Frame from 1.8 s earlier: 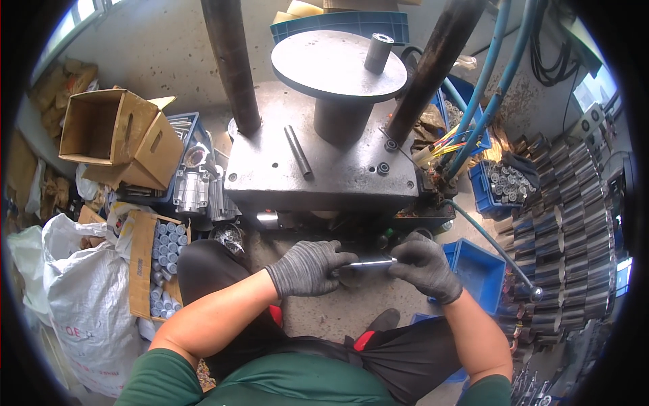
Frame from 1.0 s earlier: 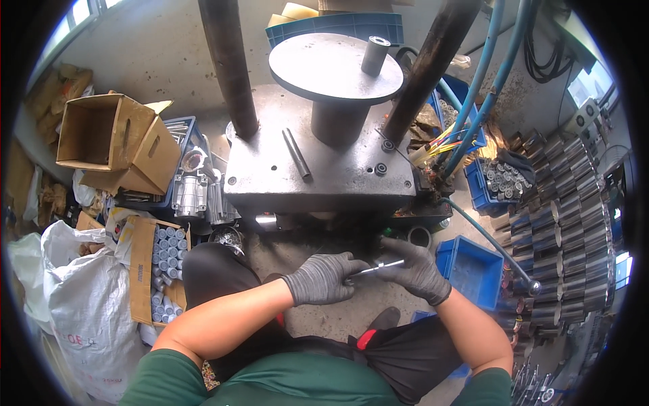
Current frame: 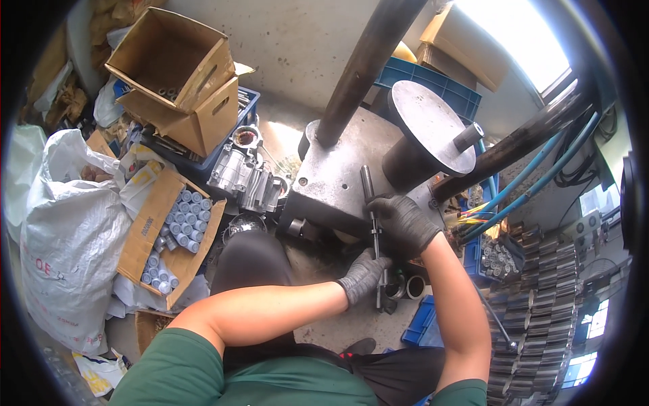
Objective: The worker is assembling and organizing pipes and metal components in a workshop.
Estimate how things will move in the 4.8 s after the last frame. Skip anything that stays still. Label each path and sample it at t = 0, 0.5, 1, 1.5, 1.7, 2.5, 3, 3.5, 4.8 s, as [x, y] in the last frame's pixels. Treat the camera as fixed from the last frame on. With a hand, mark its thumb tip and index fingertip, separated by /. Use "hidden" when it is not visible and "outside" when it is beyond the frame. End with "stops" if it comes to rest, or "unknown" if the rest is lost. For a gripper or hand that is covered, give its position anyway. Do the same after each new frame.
metal rotor shaft: [379, 268] [383, 272] [386, 265] [386, 248] [391, 245] [426, 233] [473, 90] [475, 98] [484, 105]
long steel tube: [368, 189] [372, 203] [356, 190] [344, 171] [350, 169] [422, 126] [488, 23] [500, 40] [518, 55]
small ball bearing: [429, 220] [432, 218] [417, 264] [401, 278] [398, 276] [436, 260] [475, 117] [471, 123] hidden
press lever with ball knob: [492, 314] [492, 314] [492, 314] [492, 314] [492, 314] [492, 314] [492, 314] [492, 314] [465, 310]
left hand: [390, 258]/[386, 254] [390, 266]/[382, 257] [392, 257]/[383, 242] [397, 248]/[385, 224] [400, 249]/[389, 222] [456, 250]/[436, 188] [484, 98]/[484, 67] [485, 106]/[484, 86] [493, 112]/[486, 97]
right hand: [376, 219]/[371, 214] [422, 223]/[426, 216] [415, 267]/[415, 254] [400, 282]/[398, 267] [401, 282]/[397, 265] [420, 272]/[403, 253] [375, 303]/[372, 292] [389, 306]/[387, 296] [448, 355]/[449, 356]

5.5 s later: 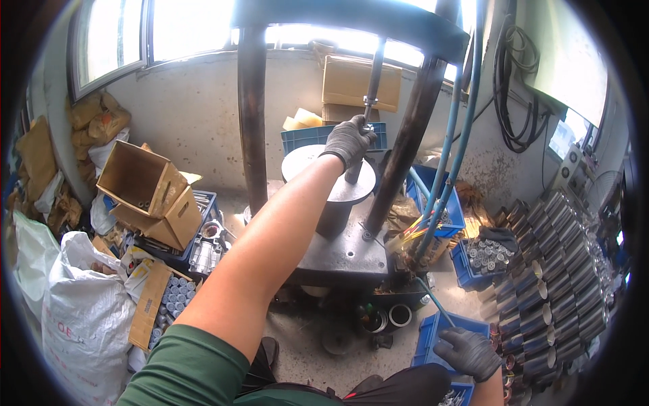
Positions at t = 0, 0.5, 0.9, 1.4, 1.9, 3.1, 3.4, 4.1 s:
metal rotor shaft: [363, 132] [363, 132] [363, 133] [363, 131] [362, 132] [363, 133] [364, 134] [335, 196]
long steel tube: [376, 69] [375, 72] [374, 73] [373, 75] [373, 79] [376, 78] [377, 78] [293, 127]
press lever with ball knob: [440, 308] [440, 311] [440, 305] [441, 311] [439, 305] [453, 261] [455, 255] [455, 263]
right hand: [436, 352]/[443, 340] [441, 357]/[440, 352] [451, 342]/[449, 334] [443, 354]/[441, 348] [452, 341]/[450, 334] [485, 215]/[482, 208] [470, 199]/[487, 181] [487, 216]/[487, 215]

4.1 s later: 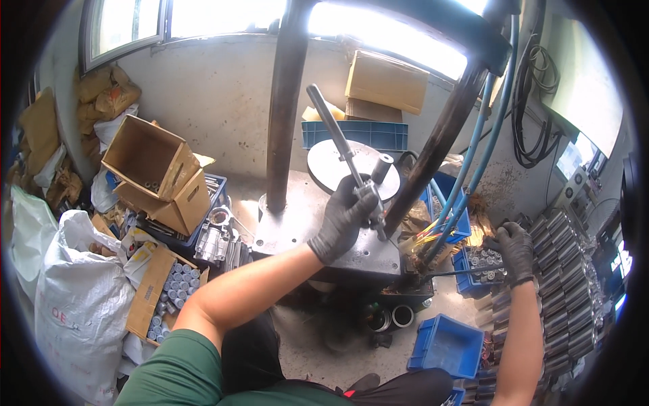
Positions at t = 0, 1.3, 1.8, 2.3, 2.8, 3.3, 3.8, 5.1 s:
metal rotor shaft: [367, 196] [367, 365] outside hidden hidden hidden hidden hidden
long steel tube: [329, 120] [320, 221] stops
small ball bearing: [377, 222] [352, 383] outside hidden hidden hidden hidden hidden
press lever with ball knob: [467, 271] [457, 304] stops
left hand: [373, 196]/[372, 180] [358, 329]/[363, 321] [326, 331]/[333, 324] [302, 311]/[305, 306] [293, 314]/[303, 308] [297, 332]/[301, 322] [305, 340]/[307, 328] [205, 379]/[202, 377]
right hand: [500, 228]/[499, 227] [369, 356]/[363, 351] outside unknown

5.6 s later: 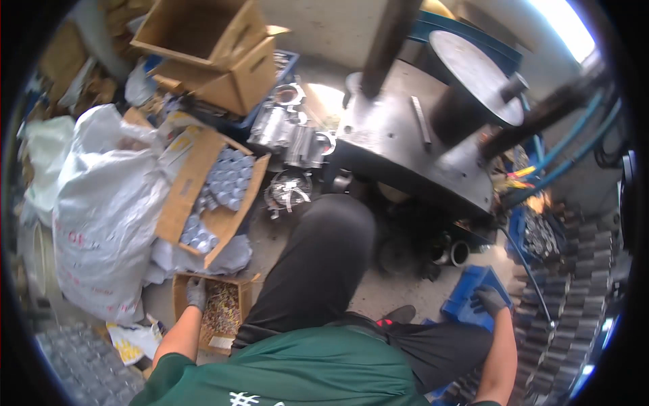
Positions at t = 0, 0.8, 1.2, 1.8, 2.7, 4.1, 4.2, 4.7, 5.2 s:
empty blue plastic crate: [475, 299] [477, 304] [507, 318] outside outside hidden hidden hidden hidden
left hand: [204, 278]/[203, 279] [237, 232]/[232, 231] [387, 153]/[381, 149] [429, 225]/[434, 228] [386, 228]/[389, 227] [320, 199]/[322, 190] [266, 220]/[267, 212] [221, 225]/[221, 218] [209, 250]/[219, 234]
right hand: [474, 294]/[472, 292] [451, 303]/[457, 300] [506, 340]/[508, 336] outside outside [493, 313]/[490, 309] [484, 295]/[481, 292] [456, 274]/[453, 271] [459, 278]/[457, 273]

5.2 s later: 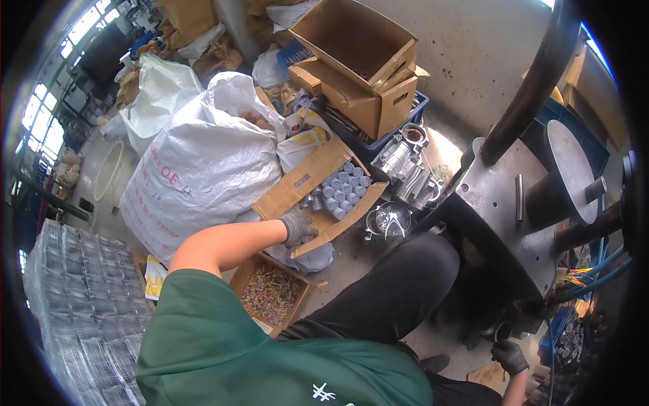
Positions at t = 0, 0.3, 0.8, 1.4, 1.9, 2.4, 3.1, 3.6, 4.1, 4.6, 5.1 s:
bunch of gray cylinders: hidden hidden hidden hidden [320, 216] [493, 174] [515, 181] [508, 177] [520, 180] stops
left hand: [293, 242]/[308, 232] [297, 240]/[307, 237] [306, 232]/[309, 231] [301, 228]/[306, 225] [311, 219]/[322, 210] [477, 172]/[486, 154] [507, 182]/[518, 151] [509, 165]/[507, 166] [419, 175]/[424, 160] [293, 239]/[309, 231] [291, 238]/[305, 232]
right hand: [494, 352]/[494, 347] [497, 349]/[496, 345] [499, 350]/[498, 346] [501, 352]/[502, 348] [503, 350]/[505, 342] [469, 336]/[470, 326] [470, 328]/[469, 318] [473, 327]/[473, 318] [489, 336]/[491, 323] [477, 339]/[478, 329] [478, 342]/[478, 336]

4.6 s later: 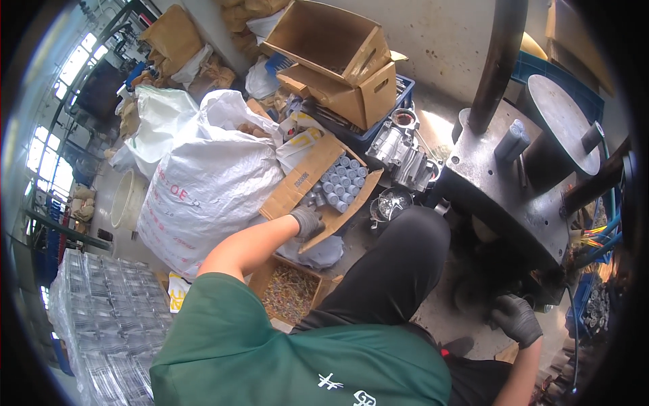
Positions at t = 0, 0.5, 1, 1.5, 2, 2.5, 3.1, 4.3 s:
bunch of gray cylinders: hidden hidden hidden [326, 200] [468, 132] [485, 139] [477, 132] [492, 133]
left hand: [303, 237]/[318, 228] [301, 237]/[315, 230] [300, 233]/[308, 220] [309, 218]/[322, 214] [458, 140]/[467, 120] [488, 146]/[486, 116] [481, 150]/[459, 111] [320, 220]/[325, 212]

